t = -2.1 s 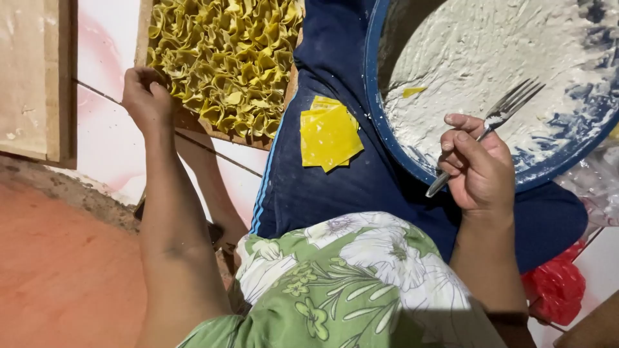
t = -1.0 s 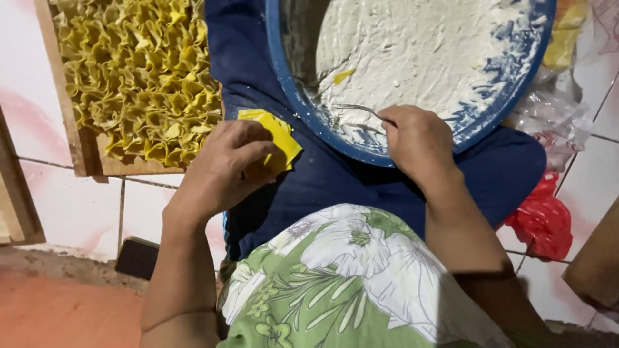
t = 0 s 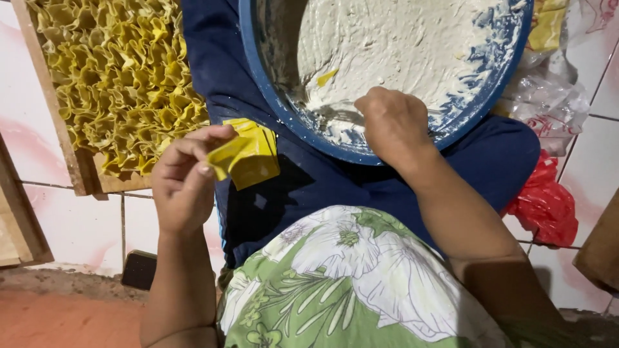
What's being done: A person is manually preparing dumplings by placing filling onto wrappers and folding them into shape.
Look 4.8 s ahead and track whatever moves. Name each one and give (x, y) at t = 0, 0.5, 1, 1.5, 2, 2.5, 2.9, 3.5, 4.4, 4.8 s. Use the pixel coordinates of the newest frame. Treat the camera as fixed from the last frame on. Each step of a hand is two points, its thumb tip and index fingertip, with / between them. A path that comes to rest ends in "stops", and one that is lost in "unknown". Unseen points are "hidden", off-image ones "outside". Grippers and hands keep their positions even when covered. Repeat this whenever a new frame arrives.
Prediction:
metal fork: (354, 113) (352, 113) (342, 118) (341, 112) (334, 125) (333, 123) (333, 120) (352, 140) (362, 147) (382, 134)
yellow dumpling wrapper: (230, 155) (241, 136) (243, 128) (240, 122) (303, 110) (290, 109) (277, 105) (313, 116) (321, 139) (335, 128)
left hand: (211, 162)/(210, 166) (215, 136)/(220, 119) (196, 121)/(231, 104) (208, 118)/(232, 105) (275, 104)/(292, 97) (251, 105)/(277, 97) (239, 105)/(263, 95) (280, 109)/(295, 98) (303, 115)/(335, 116) (325, 131)/(336, 113)
right hand: (372, 111)/(371, 123) (368, 119)/(361, 121) (354, 124)/(350, 128) (351, 117)/(344, 112) (339, 130)/(334, 118) (338, 127)/(334, 120) (339, 125)/(335, 118) (338, 131)/(338, 121) (333, 138)/(336, 132) (340, 132)/(348, 126)

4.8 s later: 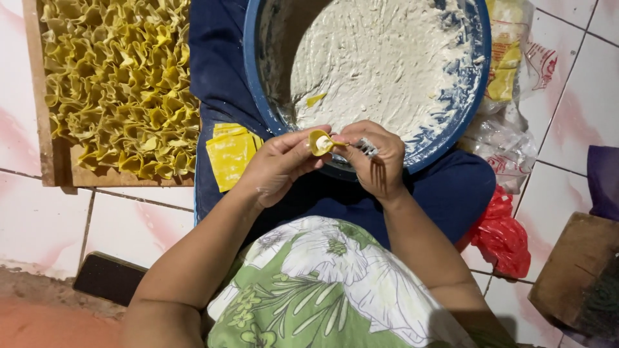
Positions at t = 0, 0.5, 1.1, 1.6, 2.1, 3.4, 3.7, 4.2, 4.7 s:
metal fork: (366, 149) (354, 166) (346, 154) (344, 162) (356, 137) (342, 132) (340, 136) (343, 131) (334, 142)
left hand: (314, 142)/(325, 128) (322, 154)/(322, 143) (321, 152)/(325, 137) (321, 152)/(326, 138) (297, 136)/(308, 124) (315, 148)/(324, 126) (317, 153)/(326, 132) (306, 138)/(310, 119) (311, 141)/(313, 125)
right hand: (328, 143)/(336, 139) (323, 155)/(326, 150) (321, 144)/(324, 145) (319, 148)/(322, 149) (335, 139)/(336, 128) (327, 148)/(332, 136) (339, 143)/(333, 141) (337, 134)/(333, 127) (326, 140)/(322, 137)

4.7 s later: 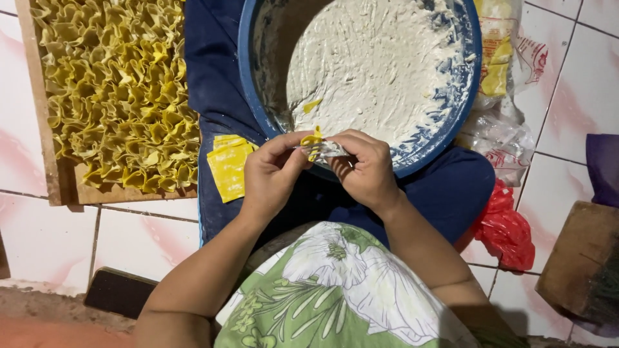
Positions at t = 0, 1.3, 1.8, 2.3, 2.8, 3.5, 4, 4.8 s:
metal fork: (331, 149) (352, 137) (402, 118) (378, 104) (378, 106) (375, 105) (378, 97) (369, 126)
yellow dumpling wrapper: (312, 143) (313, 150) (190, 139) (87, 179) (82, 165) (84, 159) hidden hidden
yellow dumpling wrapper: (228, 173) (228, 173) (228, 173) (228, 173) (228, 173) (228, 173) (228, 173) (240, 157)
left hand: (308, 148)/(309, 133) (309, 156)/(320, 151) (184, 146)/(187, 139) (82, 187)/(77, 182) (86, 163)/(83, 162) (85, 157)/(84, 153) (214, 167)/(213, 158) (262, 180)/(258, 176)
right hand: (323, 147)/(319, 145) (332, 145)/(327, 134) (381, 109)/(375, 99) (355, 114)/(344, 111) (354, 117)/(343, 114) (349, 120)/(340, 115) (367, 112)/(352, 105) (383, 132)/(373, 127)

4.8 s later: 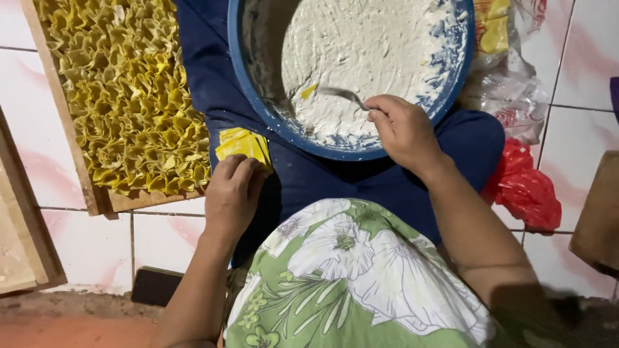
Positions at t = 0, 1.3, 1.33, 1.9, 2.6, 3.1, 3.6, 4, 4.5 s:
metal fork: (360, 102) (352, 125) (351, 125) (355, 129) (347, 128) (358, 123) (331, 119) (329, 120) (344, 108)
yellow dumpling wrapper: (239, 150) (280, 113) (280, 112) (282, 113) (281, 113) (273, 108) (301, 113) (290, 112) (265, 103)
left hand: (264, 170)/(260, 166) (267, 107)/(272, 96) (267, 107)/(272, 96) (267, 107)/(275, 94) (266, 106)/(275, 92) (251, 102)/(262, 84) (269, 102)/(293, 86) (259, 100)/(281, 91) (230, 96)/(255, 77)
right hand: (374, 106)/(364, 104) (368, 122)/(368, 129) (369, 122)/(370, 130) (369, 129)/(372, 137) (359, 129)/(355, 131) (368, 123)/(360, 126) (341, 124)/(334, 116) (340, 124)/(336, 118) (354, 112)/(349, 110)

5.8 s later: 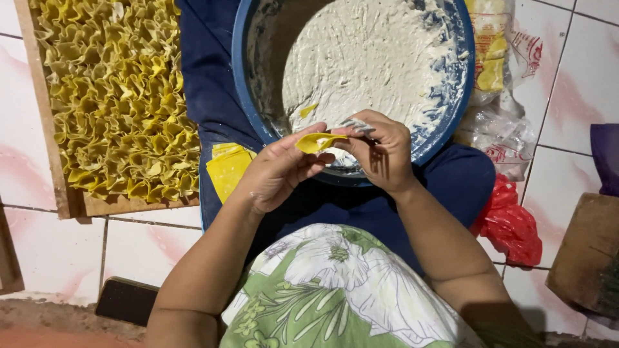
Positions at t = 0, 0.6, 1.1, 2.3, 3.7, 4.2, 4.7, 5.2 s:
metal fork: (358, 129) (337, 156) (336, 153) (355, 121) (314, 131) (343, 114) (323, 118) (323, 120)
yellow dumpling wrapper: (319, 142) (317, 155) (316, 154) (321, 149) (313, 138) (291, 136) (176, 157) (94, 209)
left hand: (306, 144)/(321, 126) (322, 149)/(324, 136) (317, 147)/(321, 134) (306, 146)/(314, 136) (314, 150)/(311, 130) (293, 144)/(285, 116) (181, 158)/(173, 149) (94, 216)/(86, 213)
right hand: (330, 140)/(337, 133) (321, 153)/(324, 147) (328, 143)/(326, 136) (338, 135)/(337, 142) (321, 137)/(319, 135) (346, 124)/(339, 123) (326, 128)/(324, 125) (326, 131)/(326, 132)

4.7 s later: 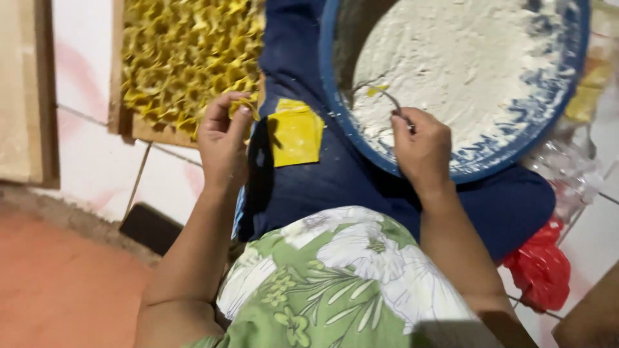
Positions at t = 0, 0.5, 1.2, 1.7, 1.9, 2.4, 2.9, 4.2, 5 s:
metal fork: (396, 104) (392, 107) (392, 111) (391, 111) (391, 110) (405, 109) (403, 114) (327, 129) (329, 132)
yellow dumpling wrapper: (242, 104) (141, 135) (138, 117) hidden hidden hidden hidden hidden hidden
yellow dumpling wrapper: (294, 138) (294, 138) (294, 138) (294, 138) (294, 138) (294, 138) (302, 130) (310, 140) (304, 137)
left hand: (246, 106)/(241, 95) (139, 141)/(133, 137) (137, 116)/(135, 112) (137, 119)/(132, 110) (143, 118)/(135, 95) (313, 170)/(309, 151) (315, 161)/(314, 152) (313, 150)/(310, 146) (300, 151)/(303, 148)
right hand: (395, 115)/(394, 111) (392, 118)/(390, 120) (392, 123)/(390, 123) (392, 121)/(390, 120) (393, 123)/(390, 123) (407, 118)/(406, 117) (404, 122)/(402, 121) (318, 143)/(321, 160) (315, 145)/(319, 153)

